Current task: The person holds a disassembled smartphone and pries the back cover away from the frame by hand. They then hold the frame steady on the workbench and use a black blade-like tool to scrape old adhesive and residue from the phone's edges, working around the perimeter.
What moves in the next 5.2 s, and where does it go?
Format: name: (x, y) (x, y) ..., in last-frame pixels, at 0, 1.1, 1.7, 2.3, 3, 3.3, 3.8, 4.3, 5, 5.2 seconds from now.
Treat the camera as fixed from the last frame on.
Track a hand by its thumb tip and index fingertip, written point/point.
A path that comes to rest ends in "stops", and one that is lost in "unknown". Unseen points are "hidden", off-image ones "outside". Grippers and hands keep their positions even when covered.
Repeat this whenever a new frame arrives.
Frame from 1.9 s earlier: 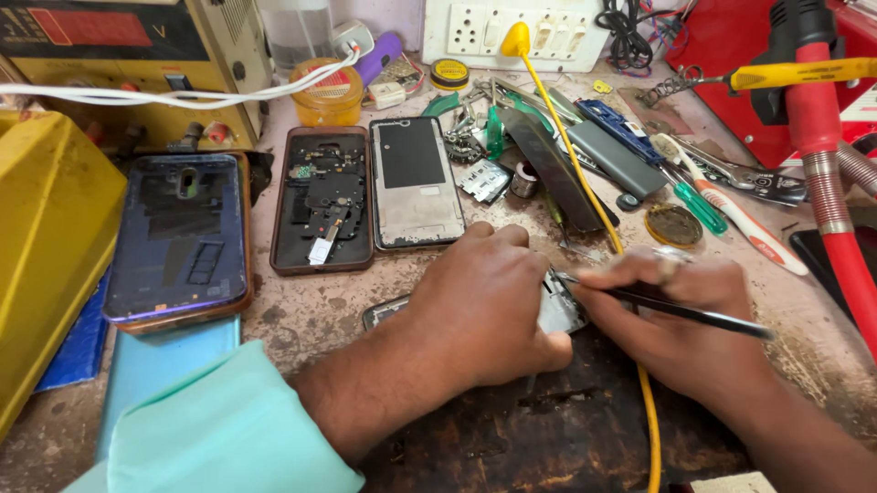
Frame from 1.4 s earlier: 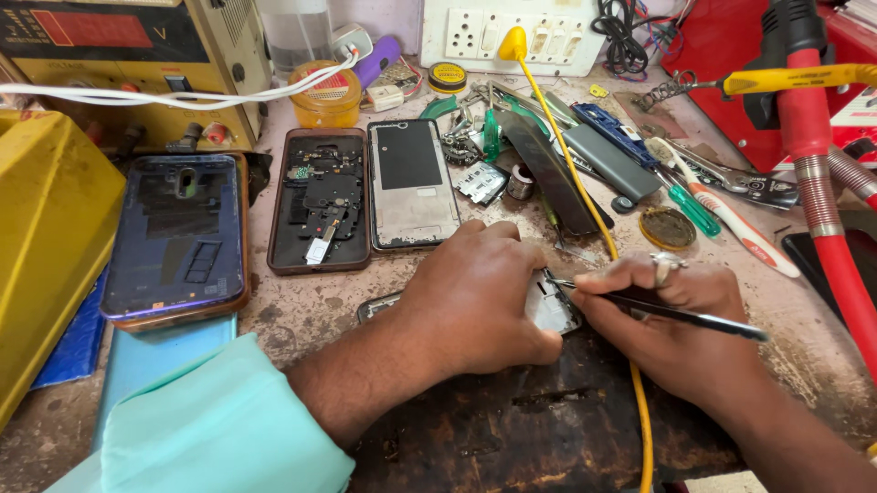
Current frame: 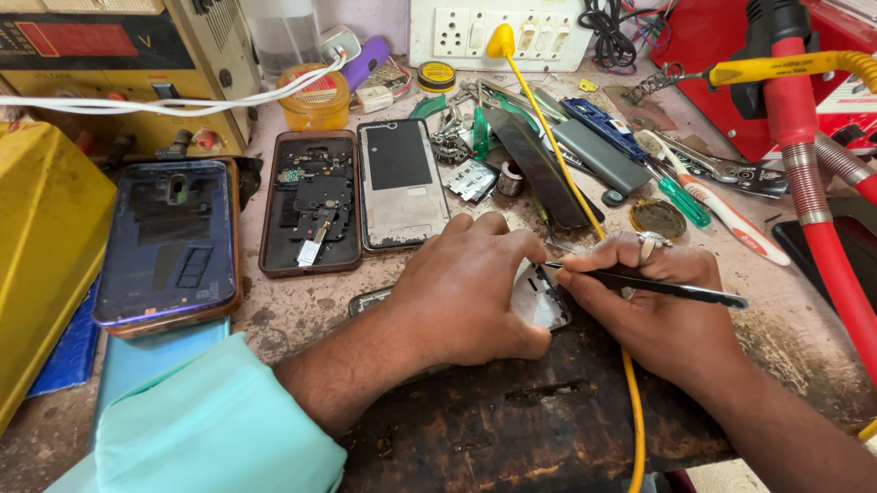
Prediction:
black metal tweezers: (647, 285) (650, 283) (627, 306) (698, 260) (695, 300) (681, 317) (659, 381) (687, 358) (675, 403) (681, 405)
left hand: (534, 345)/(537, 256) (520, 244)/(508, 233) (519, 275)/(536, 271) (559, 246)/(538, 239) (564, 368)/(538, 275) (568, 373)/(547, 275) (566, 363)/(538, 253) (568, 368)/(542, 254) (561, 378)/(541, 261) (562, 378)/(543, 263)
right hand: (568, 279)/(574, 263) (576, 287)/(574, 271) (560, 286)/(565, 278) (603, 257)/(611, 245) (604, 310)/(602, 296) (595, 318)/(598, 304) (586, 336)/(599, 325) (600, 327)/(616, 309) (599, 357)/(607, 334) (596, 357)/(608, 336)

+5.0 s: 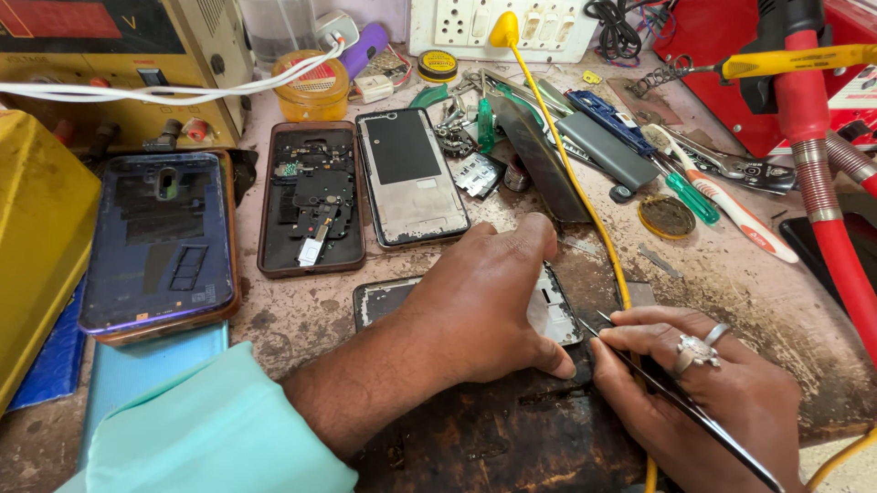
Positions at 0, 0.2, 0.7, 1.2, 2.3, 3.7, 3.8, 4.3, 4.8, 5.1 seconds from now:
black metal tweezers: (681, 401) (688, 404) (679, 405) (670, 396) (688, 368) (671, 389) (683, 390) (644, 392) (620, 390) (628, 389)
right hand: (603, 355)/(613, 332) (601, 355)/(614, 335) (597, 358)/(608, 335) (593, 350)/(598, 328) (610, 335)/(615, 317) (601, 348)/(608, 330) (601, 345)/(607, 331) (581, 347)/(588, 329) (580, 344)/(585, 328) (582, 351)/(585, 336)

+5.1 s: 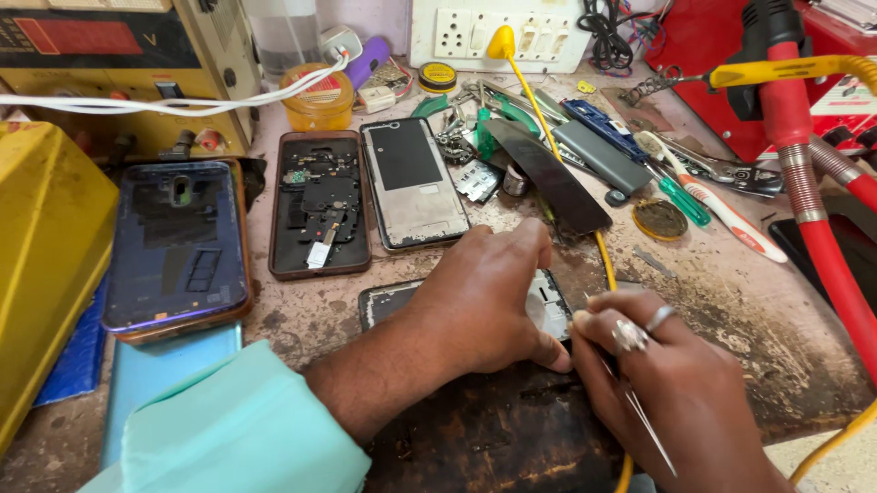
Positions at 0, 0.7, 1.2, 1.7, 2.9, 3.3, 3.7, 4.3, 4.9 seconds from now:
black metal tweezers: (626, 388) (663, 390) (644, 384) (634, 357) (624, 318) (633, 326) (648, 337) (662, 331) (661, 303)
left hand: (564, 369)/(543, 264) (564, 369)/(542, 265) (563, 368)/(541, 265) (562, 368)/(541, 262) (561, 366)/(544, 261) (555, 369)/(543, 259) (551, 368)/(539, 255) (539, 389)/(548, 275) (527, 398)/(552, 247)
right hand: (581, 352)/(584, 337) (599, 353)/(592, 327) (590, 345)/(586, 324) (590, 342)/(589, 324) (582, 315)/(579, 299) (579, 312)/(579, 295) (578, 314)/(579, 300) (594, 321)/(588, 301) (591, 313)/(586, 297)

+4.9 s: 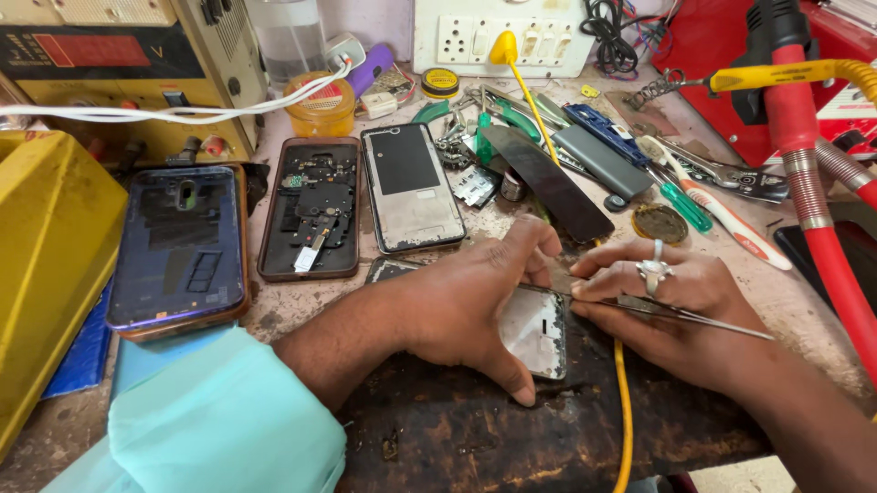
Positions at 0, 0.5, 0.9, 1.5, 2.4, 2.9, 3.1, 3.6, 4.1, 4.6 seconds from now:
silver and black smartphone frame: (467, 318) (468, 317) (467, 317) (466, 313) (510, 335) (519, 313) stops
black metal tweezers: (663, 310) (677, 311) (652, 300) (641, 289) (726, 414) (748, 439) (746, 442) (728, 452) (710, 440) (704, 429)
left hand: (525, 402)/(552, 252) (522, 399)/(550, 233) (527, 400)/(552, 233) (523, 392)/(554, 227) (555, 463)/(544, 333) (555, 442)/(555, 315) (596, 424)/(553, 307) (597, 412)/(542, 261) (590, 409)/(534, 261) (589, 407)/(534, 260)
right hand: (592, 318)/(587, 302) (588, 316)/(584, 304) (583, 311)/(579, 296) (571, 305)/(571, 294) (635, 390)/(639, 378) (642, 400)/(655, 391) (644, 405)/(659, 396) (642, 410)/(661, 411) (628, 395)/(641, 383) (619, 385)/(628, 369)

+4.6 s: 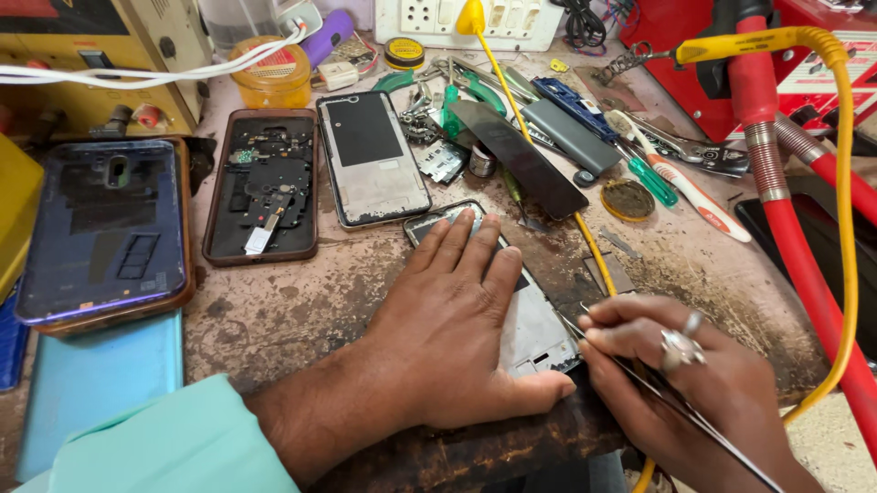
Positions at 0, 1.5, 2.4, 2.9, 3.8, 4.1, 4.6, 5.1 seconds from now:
black metal tweezers: (669, 400) (659, 381) (665, 385) (653, 390) (646, 364) (643, 363) (664, 391) (644, 351)
right hand: (588, 362)/(597, 345) (585, 351)/(586, 340) (605, 363)/(597, 337) (596, 361)/(591, 340) (584, 343)/(583, 331) (572, 336)/(572, 322) (592, 348)/(588, 335) (580, 342)/(579, 328)

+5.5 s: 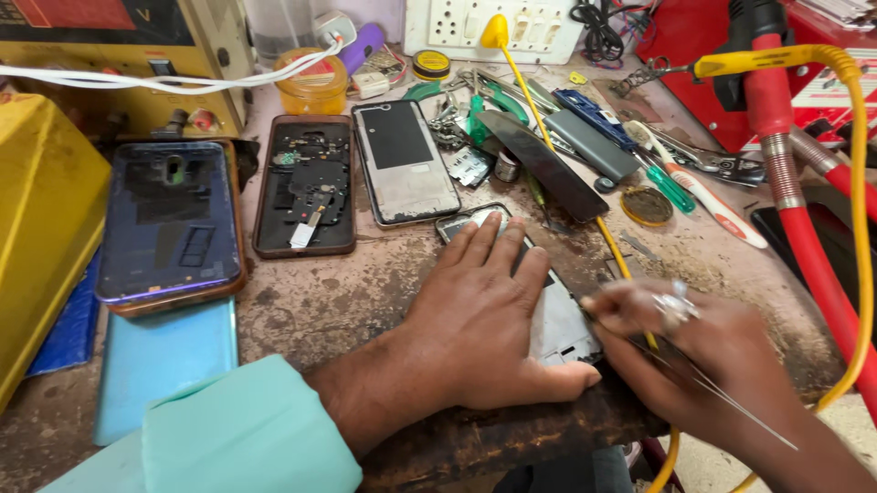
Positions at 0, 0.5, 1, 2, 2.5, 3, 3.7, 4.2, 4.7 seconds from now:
black metal tweezers: (687, 370) (672, 351) (659, 329) (686, 348) (667, 349) (655, 321) (638, 323) (675, 338) (645, 312)
left hand: (586, 378)/(534, 242) (580, 372)/(528, 247) (583, 374)/(530, 244) (583, 372)/(520, 231) stops
right hand: (598, 340)/(606, 323) (594, 323)/(600, 307) (594, 318)/(589, 298) (609, 340)/(609, 316) (604, 333)/(596, 313) (607, 323)/(597, 307) (599, 320)/(580, 301) (598, 316)/(588, 302) (581, 302)/(576, 288)

